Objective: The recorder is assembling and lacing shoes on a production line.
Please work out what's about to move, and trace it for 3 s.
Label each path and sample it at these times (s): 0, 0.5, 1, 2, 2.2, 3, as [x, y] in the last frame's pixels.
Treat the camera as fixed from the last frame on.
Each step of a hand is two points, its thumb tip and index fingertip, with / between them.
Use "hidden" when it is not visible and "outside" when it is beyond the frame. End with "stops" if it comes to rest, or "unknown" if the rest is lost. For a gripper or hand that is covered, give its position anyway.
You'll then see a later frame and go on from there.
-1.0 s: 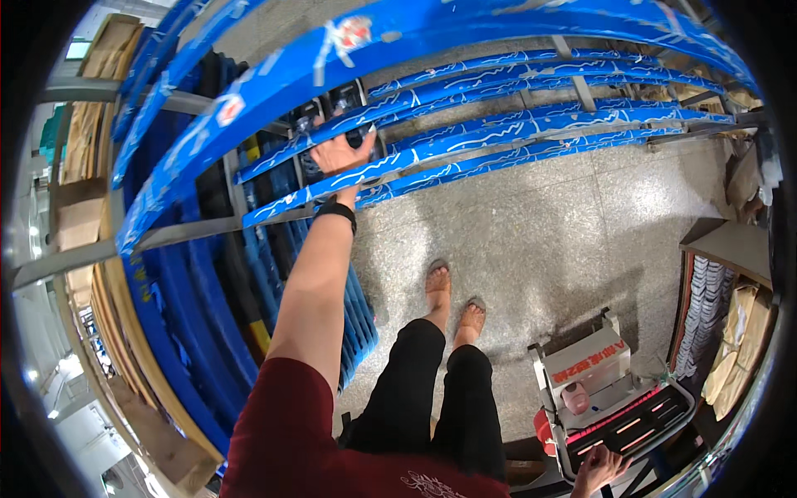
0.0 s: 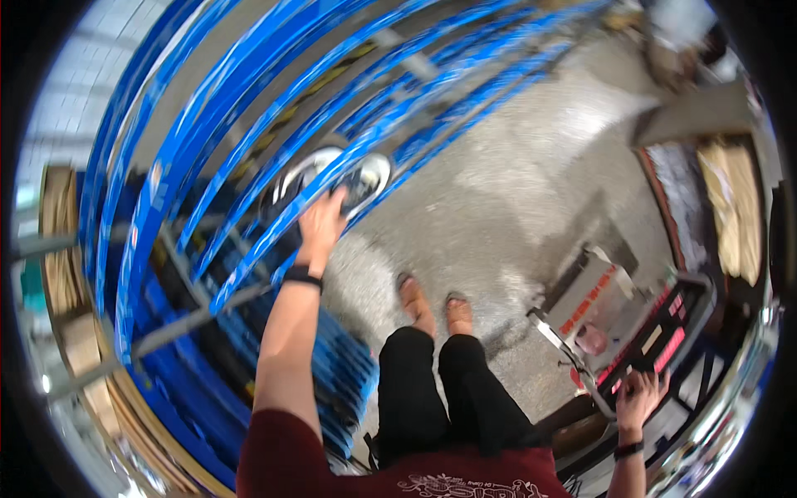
pair of navy sneakers with white stripes: [329, 182] [453, 279] [524, 416] outside outside outside
left hand: [341, 217]/[338, 196] [427, 317]/[445, 301] [480, 437]/[511, 436] outside outside [592, 497]/[601, 494]
right hand: [628, 381]/[632, 379] [607, 372]/[612, 370] [534, 449]/[555, 423] outside outside outside

